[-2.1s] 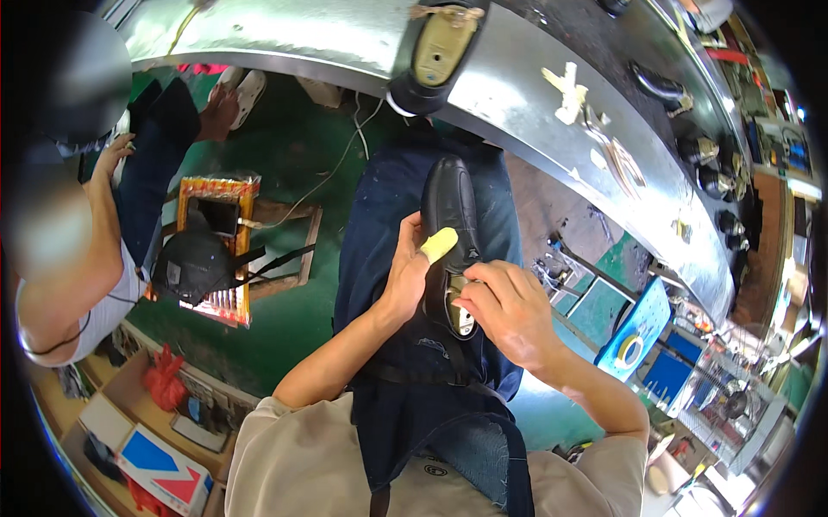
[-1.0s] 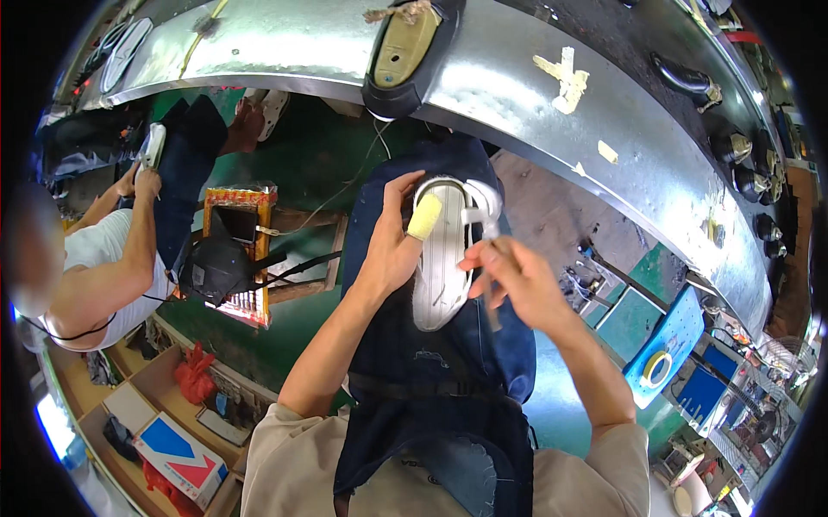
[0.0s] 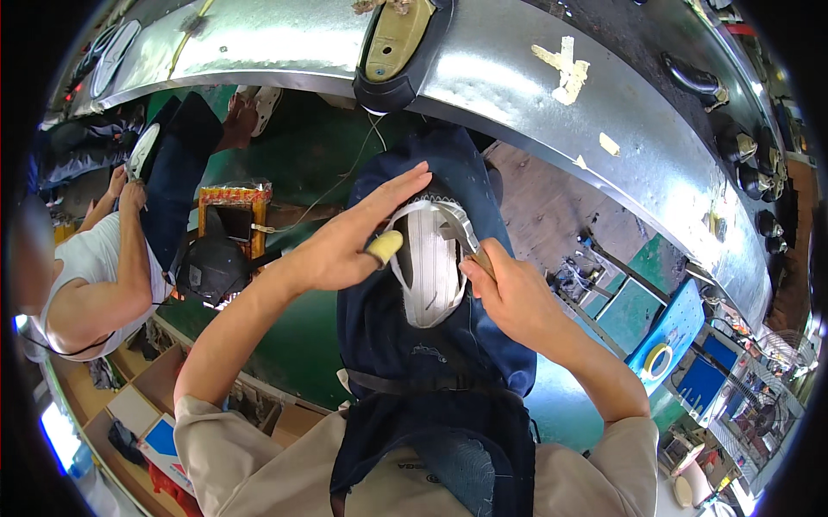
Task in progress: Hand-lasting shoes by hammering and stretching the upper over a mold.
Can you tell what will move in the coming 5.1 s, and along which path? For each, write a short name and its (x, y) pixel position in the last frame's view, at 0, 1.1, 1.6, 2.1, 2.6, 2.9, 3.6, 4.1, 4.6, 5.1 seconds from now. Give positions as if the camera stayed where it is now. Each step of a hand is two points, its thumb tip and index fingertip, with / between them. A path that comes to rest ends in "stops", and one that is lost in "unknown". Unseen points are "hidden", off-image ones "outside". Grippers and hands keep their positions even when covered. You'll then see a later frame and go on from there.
black leather shoe on a last: (430, 262) (433, 249) (447, 247) (424, 250) (434, 248) (461, 258) (444, 259) (425, 255) (393, 309) (387, 231)
metal lasting pliers: (468, 243) (463, 236) (449, 304) (440, 306) (468, 310) (475, 263) (448, 235) (471, 212) (498, 210) (495, 241)
left hand: (393, 246)/(427, 181) (414, 231)/(404, 178) (398, 262)/(396, 234) (411, 258)/(426, 255) (426, 280)/(405, 248) (434, 302)/(411, 249) (427, 254)/(416, 189) (427, 239)/(400, 193) (361, 340)/(359, 300) (312, 191)/(347, 175)
right hand: (465, 270)/(480, 263) (491, 254)/(499, 246) (491, 320)/(487, 309) (436, 321)/(450, 330) (480, 327)/(491, 329) (486, 279)/(499, 262) (457, 249)/(468, 238) (467, 223)/(475, 231) (482, 219)/(481, 232) (488, 246)/(483, 235)

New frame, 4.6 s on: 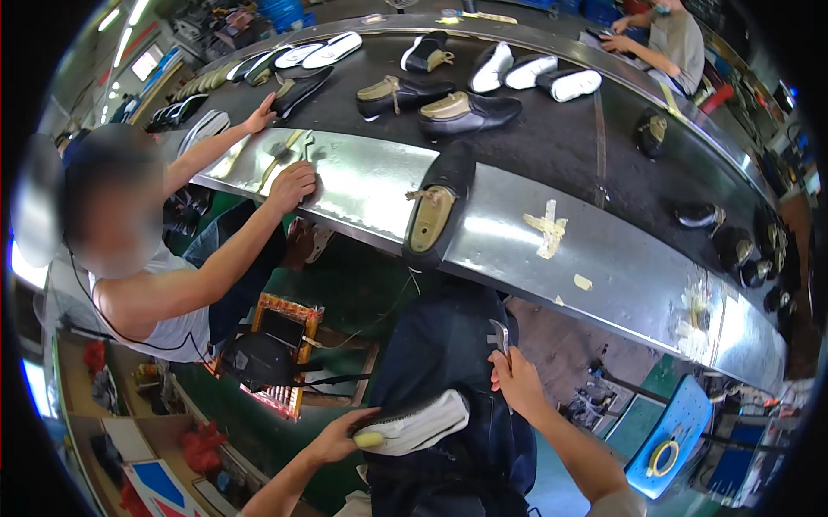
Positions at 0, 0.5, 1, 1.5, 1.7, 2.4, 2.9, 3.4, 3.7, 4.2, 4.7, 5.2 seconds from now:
black leather shoe on a last: (414, 424) (416, 360) (460, 380) (462, 375) (463, 376) (439, 373) (449, 371) (443, 371) (448, 377) (452, 373) (453, 381) (447, 373)
metal lasting pliers: (502, 343) (503, 356) (519, 368) (473, 387) (477, 394) (445, 392) (461, 418) (486, 417) (471, 391) (459, 394) (481, 360) (508, 408)
left hand: (382, 444)/(386, 412) (365, 317)/(392, 310) (453, 316)/(481, 329) (433, 363)/(448, 351) (438, 368)/(450, 353) (420, 379)/(423, 363) (439, 383)/(434, 357) (457, 422)/(421, 357) (438, 377)/(437, 345) (444, 367)/(451, 351) (472, 387)/(457, 344) (423, 350)/(449, 340)
right hand: (495, 354)/(494, 366) (496, 374)/(494, 367) (501, 378)/(501, 383) (469, 401)/(474, 402) (477, 409)/(490, 406) (443, 399)/(456, 412) (459, 426)/(480, 424) (488, 436)/(505, 425) (469, 404)/(472, 410) (455, 398)/(446, 410) (479, 377)/(493, 371) (496, 419)/(496, 420)

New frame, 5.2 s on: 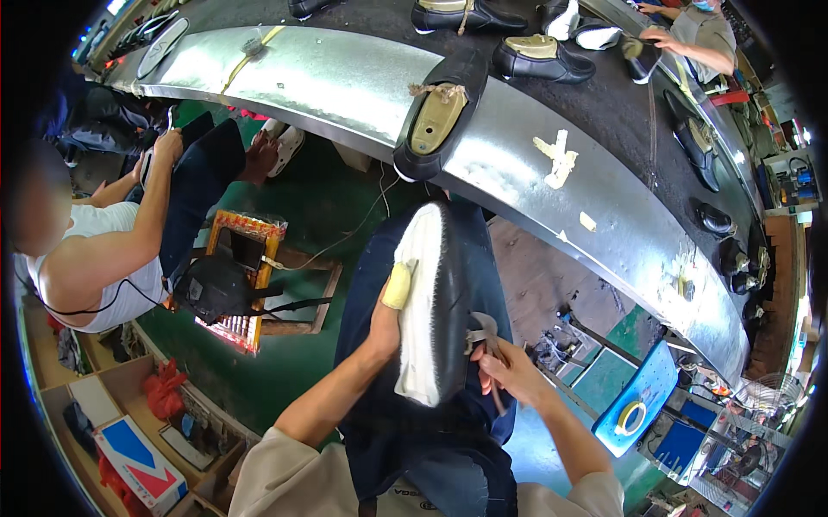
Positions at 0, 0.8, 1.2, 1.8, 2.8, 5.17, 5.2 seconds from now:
black leather shoe on a last: (431, 304) (656, 151) (661, 157) stops
metal lasting pliers: (489, 346) (660, 210) (643, 212) (485, 300) (457, 292) (431, 339) (437, 337)
black leather shoe on a last: (440, 116) (440, 116) (374, 197) (427, 302) (426, 309) (434, 294) (433, 293)
left hand: (400, 276)/(428, 267) (423, 187)/(373, 136) (290, 204)/(296, 177) (440, 262)/(440, 228) (426, 263)/(434, 240) (415, 301)/(423, 310) (419, 299)/(424, 308)
right hand: (478, 358)/(474, 358) (647, 169)/(652, 183) (628, 229)/(641, 220) (478, 311)/(463, 301) (445, 304)/(454, 301) (438, 355)/(451, 349) (440, 353)/(453, 347)

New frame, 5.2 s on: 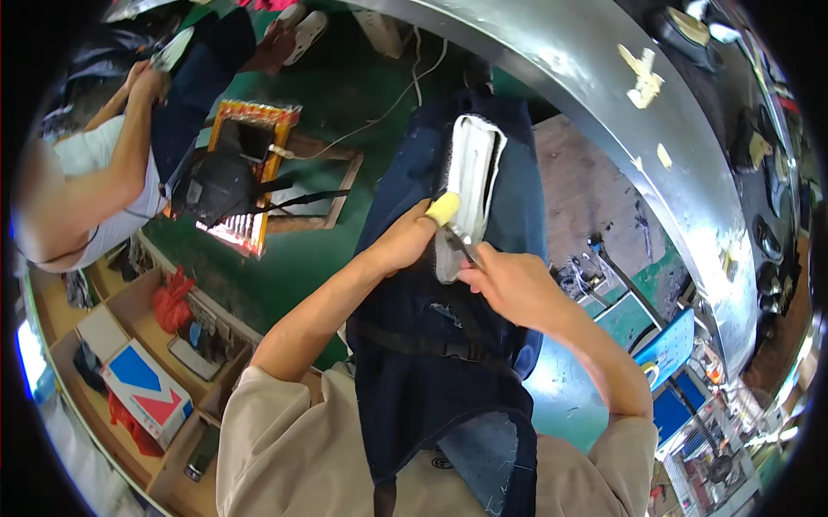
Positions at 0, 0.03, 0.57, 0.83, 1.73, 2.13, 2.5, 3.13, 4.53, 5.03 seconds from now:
metal lasting pliers: (462, 249) (468, 249) (482, 238) (467, 217) (480, 183) (469, 146) (527, 173) (529, 176) (474, 218) (467, 270)
black leather shoe on a last: (470, 196) (469, 195) (470, 186) (473, 193) (453, 210) (466, 210) (421, 195) (411, 206) (463, 208) (473, 209)
left hand: (448, 202)/(453, 212) (452, 201)/(456, 211) (441, 221)/(432, 193) (450, 233)/(435, 189) (441, 187)/(436, 139) (459, 205)/(445, 143) (426, 179)/(420, 137) (345, 162)/(352, 149) (448, 204)/(435, 165) (453, 212)/(434, 161)
right hand: (468, 270)/(483, 264) (471, 268)/(485, 262) (482, 262)/(496, 261) (472, 229)/(490, 224) (468, 195)/(479, 210) (466, 176)/(488, 172) (512, 183)/(523, 193) (506, 190)/(507, 187) (468, 237)/(484, 235) (474, 289)/(497, 282)

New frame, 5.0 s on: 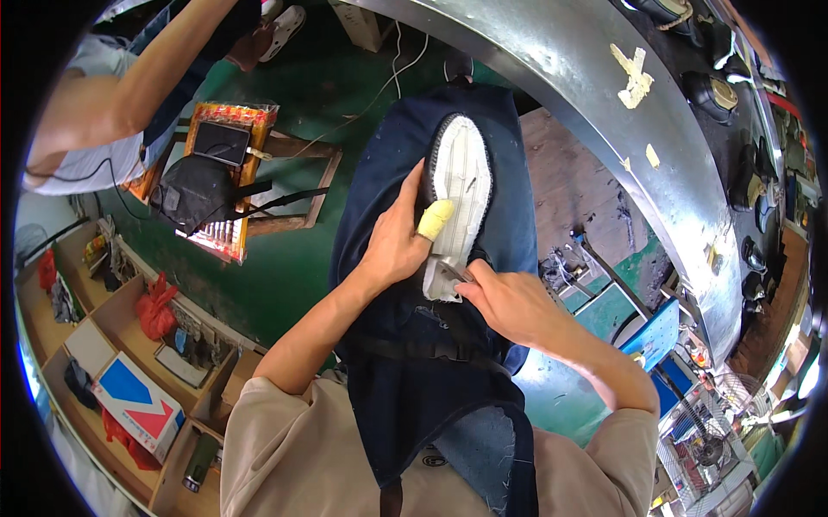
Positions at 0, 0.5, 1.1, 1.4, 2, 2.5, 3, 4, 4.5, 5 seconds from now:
metal lasting pliers: (455, 273) (458, 233) (459, 215) (517, 243) (660, 169) (671, 150) stops
black leather shoe on a last: (457, 207) (460, 205) (449, 209) (446, 207) (438, 210) (543, 183) (749, 187) (749, 187) (749, 187) hidden
black leather shoe on a last: (715, 29) (715, 29) (715, 29) (715, 29) (715, 29) (715, 29) (715, 29) (692, 7) outside (591, 25)
left hand: (438, 212)/(418, 160) (454, 269)/(417, 172) (429, 176)/(433, 153) (434, 171)/(434, 165) (416, 173)/(451, 187) (490, 177)/(481, 143) (486, 145)/(495, 126) outside (493, 70)/outside (543, 91)/(519, 16)
right hand: (462, 290)/(484, 282) (462, 245)/(475, 240) (457, 235)/(465, 242) (523, 234)/(499, 236) (644, 174)/(643, 171) (529, 265)/(543, 216) (730, 194)/(729, 191) (679, 13)/(706, 30) (599, 16)/outside (712, 107)/(720, 126)

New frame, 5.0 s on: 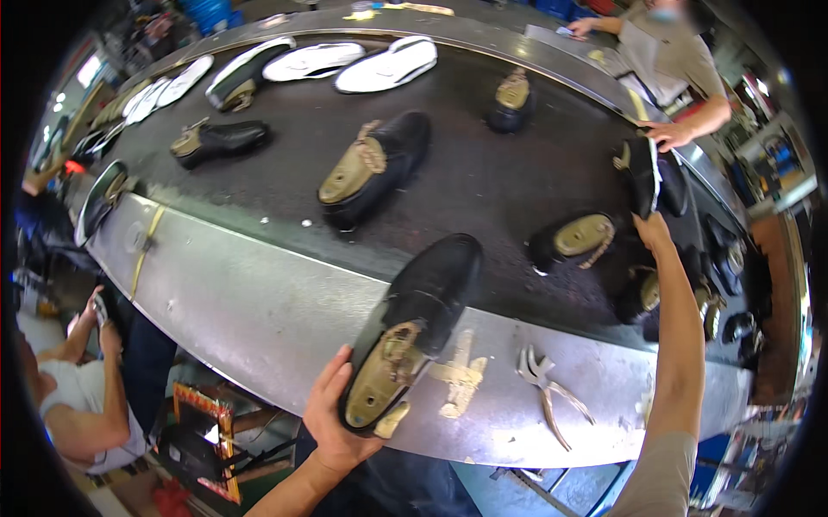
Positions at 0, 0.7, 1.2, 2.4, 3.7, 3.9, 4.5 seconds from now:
metal lasting pliers: (549, 390) (549, 390) (549, 390) (395, 511) outside (403, 515) outside
black leather shoe on a last: (411, 333) (291, 356) (284, 360) stops
black leather shoe on a last: (643, 176) (585, 303) (352, 504) outside outside stops
left hand: (401, 403)/(343, 365) (314, 409)/(254, 380) (306, 472)/(361, 455) (350, 479)/(345, 459) (362, 515)/(341, 479) (363, 506)/(356, 482) (364, 508)/(360, 484)
right hand: (625, 213)/(643, 221) (703, 321)/(697, 292) (407, 440)/(411, 420) (397, 516)/(387, 506) outside outside/(411, 506) outside

